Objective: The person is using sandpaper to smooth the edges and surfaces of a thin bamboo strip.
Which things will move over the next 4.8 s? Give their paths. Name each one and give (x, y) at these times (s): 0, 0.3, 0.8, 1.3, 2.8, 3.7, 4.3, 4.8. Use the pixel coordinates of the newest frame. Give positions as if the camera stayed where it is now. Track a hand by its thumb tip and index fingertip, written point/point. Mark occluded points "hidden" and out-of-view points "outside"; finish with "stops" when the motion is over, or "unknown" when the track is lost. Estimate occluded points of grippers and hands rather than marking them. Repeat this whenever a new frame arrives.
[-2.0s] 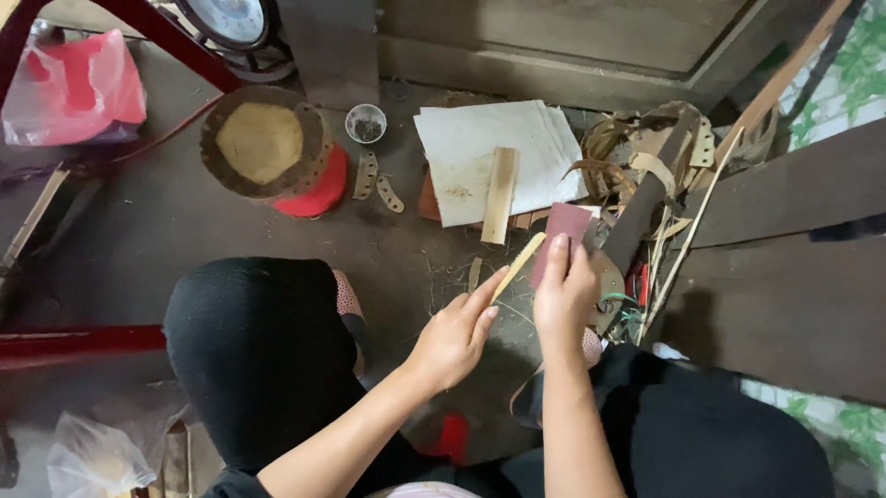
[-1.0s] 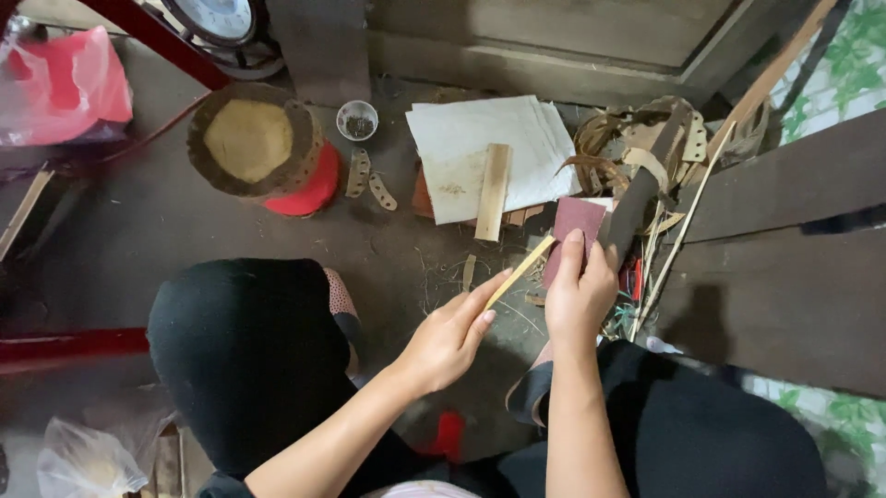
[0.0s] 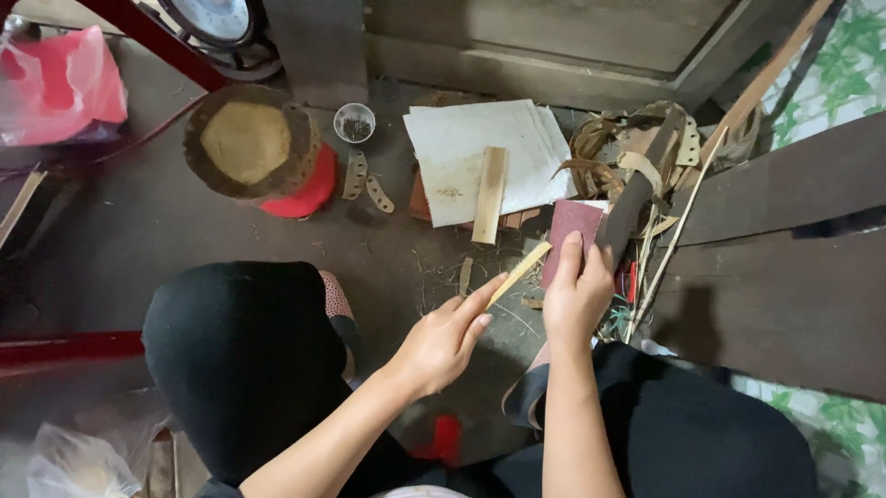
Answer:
pale yellow bamboo strip: (511, 281) (507, 277) (490, 292) (489, 273) (505, 296) (510, 284) stops
folded maroon sandpaper: (572, 237) (575, 237) (564, 237) (529, 246) (601, 240) (575, 235) stops
left hand: (484, 316)/(500, 277) (483, 312)/(498, 277) (463, 293)/(493, 268) (473, 304)/(486, 275) (474, 296)/(510, 270) (482, 310)/(506, 280) stops
right hand: (571, 240)/(572, 244) (574, 238)/(568, 248) (560, 237)/(555, 254) (512, 245)/(516, 267) (631, 229)/(592, 245) (583, 236)/(567, 241) (580, 232)/(565, 241) (586, 236)/(556, 250)

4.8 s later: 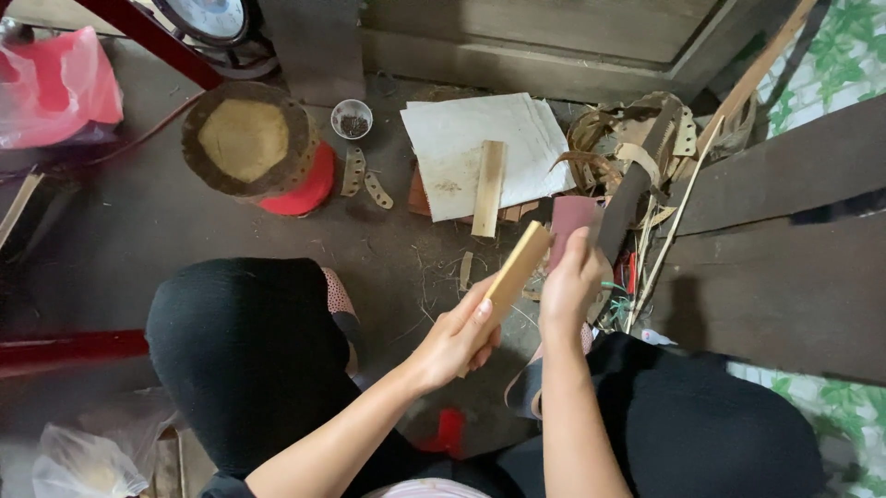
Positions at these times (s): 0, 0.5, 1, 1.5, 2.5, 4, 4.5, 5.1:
pale yellow bamboo strip: (508, 282) (499, 275) (505, 298) (501, 290) (520, 302) (497, 288) (510, 287) (508, 282)
right hand: (585, 229)/(555, 243) (564, 233)/(545, 240) (585, 220)/(567, 239) (597, 233)/(575, 229) (618, 217)/(593, 233) (576, 227)/(558, 243) (578, 230)/(566, 251) (571, 231)/(560, 243)

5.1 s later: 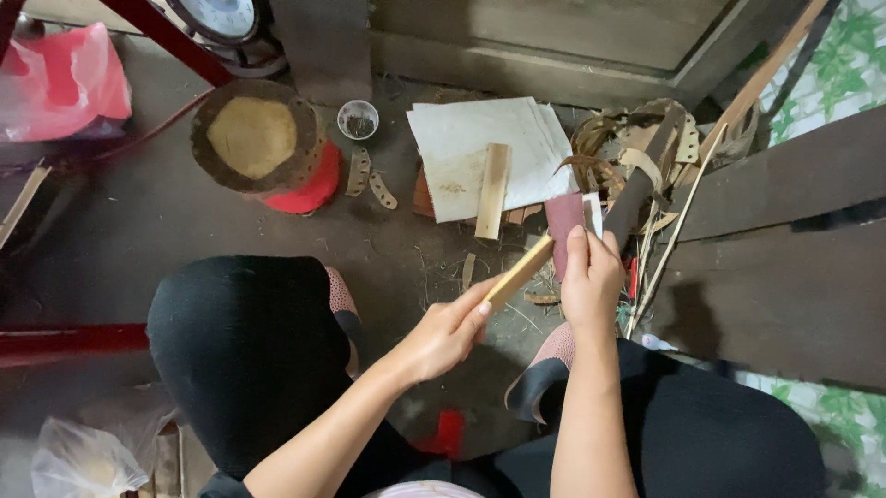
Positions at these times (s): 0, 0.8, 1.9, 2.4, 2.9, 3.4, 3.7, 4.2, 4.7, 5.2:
pale yellow bamboo strip: (511, 282) (511, 277) (522, 273) (523, 279) (521, 286) (531, 285) (535, 286) (530, 277) (517, 280) (518, 280)
folded maroon sandpaper: (569, 231) (610, 226) (595, 235) (599, 230) (591, 233) (598, 232) (604, 229) (611, 226) (586, 223) (587, 227)
left hand: (483, 304)/(504, 283) (477, 296)/(505, 269) (490, 307)/(514, 266) (492, 312)/(516, 270) (494, 317)/(518, 277) (497, 320)/(522, 280) (496, 322)/(522, 283) (492, 312)/(519, 273) (485, 308)/(510, 274) (489, 305)/(514, 272)
right hand: (575, 232)/(563, 244) (621, 222)/(599, 244) (608, 238)/(580, 254) (617, 234)/(583, 238) (603, 236)/(576, 250) (604, 242)/(584, 249) (607, 238)/(591, 253) (613, 238)/(597, 236) (584, 234)/(575, 247) (589, 232)/(579, 249)

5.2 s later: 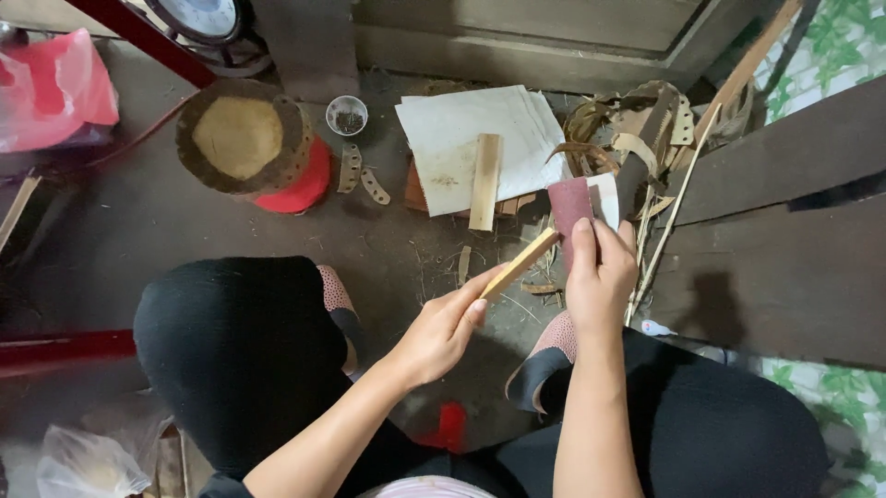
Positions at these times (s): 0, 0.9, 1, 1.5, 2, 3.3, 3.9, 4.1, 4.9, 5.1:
pale yellow bamboo strip: (509, 273) (506, 263) (504, 266) (490, 274) (498, 266) (507, 256) (489, 253) (496, 255) (487, 253) (498, 270)
folded maroon sandpaper: (577, 217) (575, 213) (570, 208) (593, 218) (552, 224) (571, 219) (582, 216) (577, 217) (583, 223) (583, 223)
left hand: (481, 299)/(505, 265) (479, 296)/(499, 259) (472, 295)/(496, 264) (463, 280)/(491, 248) (481, 296)/(493, 264) (485, 296)/(498, 256) (477, 287)/(489, 250) (480, 290)/(496, 254) (479, 291)/(490, 252) (486, 307)/(506, 272)
right hand: (579, 222)/(570, 239) (576, 223)/(564, 238) (574, 215)/(565, 226) (603, 218)/(589, 218) (552, 227)/(542, 238) (588, 211)/(574, 208) (587, 219)/(565, 243) (578, 219)/(563, 238) (587, 223)/(571, 227) (584, 220)/(570, 236)

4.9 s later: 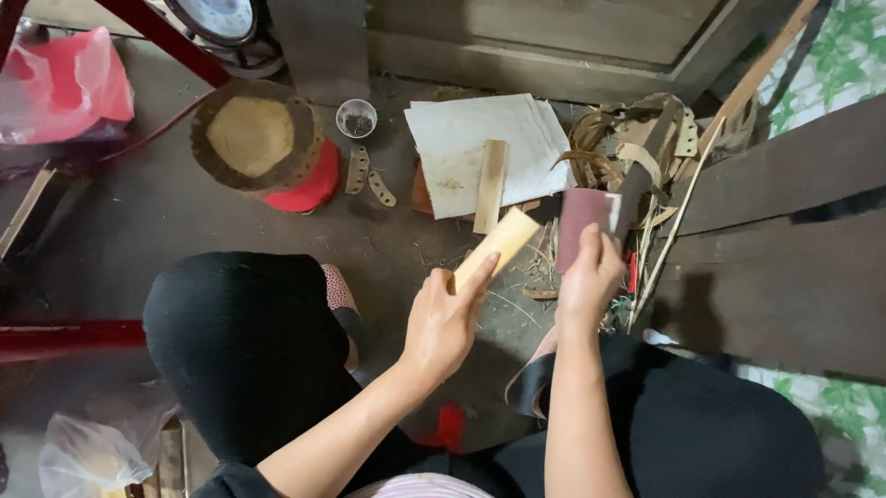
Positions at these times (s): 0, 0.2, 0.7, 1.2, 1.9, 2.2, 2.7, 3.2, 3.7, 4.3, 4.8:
pale yellow bamboo strip: (490, 256) (501, 274) (497, 267) (508, 261) (493, 250) (503, 276) (495, 270) (501, 270) (504, 258) stops
folded maroon sandpaper: (586, 228) (585, 228) (579, 220) (580, 223) (581, 220) (566, 218) (551, 221) (556, 218) (565, 223) stops
left hand: (482, 294)/(493, 255) (488, 309)/(509, 275) (486, 305)/(500, 271) (488, 300)/(500, 259) (475, 290)/(485, 249) (484, 310)/(507, 274) (476, 304)/(496, 265) (478, 308)/(503, 269) (477, 299)/(493, 256) stops
right hand: (590, 228)/(573, 232) (586, 225)/(572, 240) (571, 225)/(568, 226) (593, 224)/(587, 207) (582, 228)/(563, 234) (552, 227)/(552, 221) (535, 230)/(533, 222) (544, 227)/(546, 221) (573, 230)/(559, 211) (570, 229)/(552, 213) (567, 224)/(545, 217)

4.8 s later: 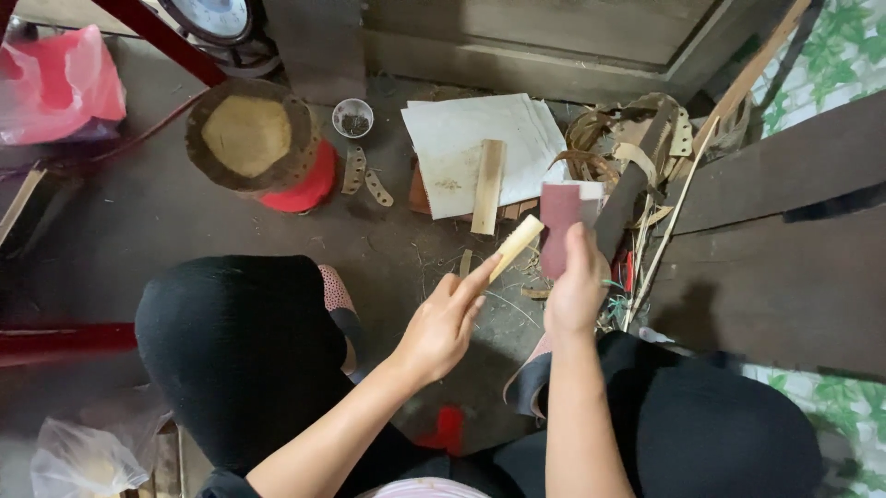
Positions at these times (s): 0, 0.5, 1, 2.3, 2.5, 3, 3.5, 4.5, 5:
pale yellow bamboo strip: (503, 257) (505, 260) (504, 259) (525, 283) (526, 282) (512, 281) (512, 288) (579, 185) (579, 188)
folded maroon sandpaper: (566, 224) (579, 225) (580, 224) (585, 223) (579, 227) (579, 233) (580, 226) (655, 95) (650, 95)
left hand: (476, 299)/(492, 257) (481, 304)/(496, 260) (482, 303)/(495, 258) (496, 317)/(523, 285) (490, 315)/(518, 280) (475, 297)/(500, 258) (491, 287)/(507, 245) (190, 284)/(125, 95) unknown
right hand: (568, 222)/(547, 216) (589, 224)/(582, 206) (591, 229)/(569, 212) (619, 233)/(593, 223) (617, 239)/(582, 234) (599, 247)/(577, 221) (559, 230)/(557, 240) (635, 104)/(639, 136) (621, 109)/(625, 135)

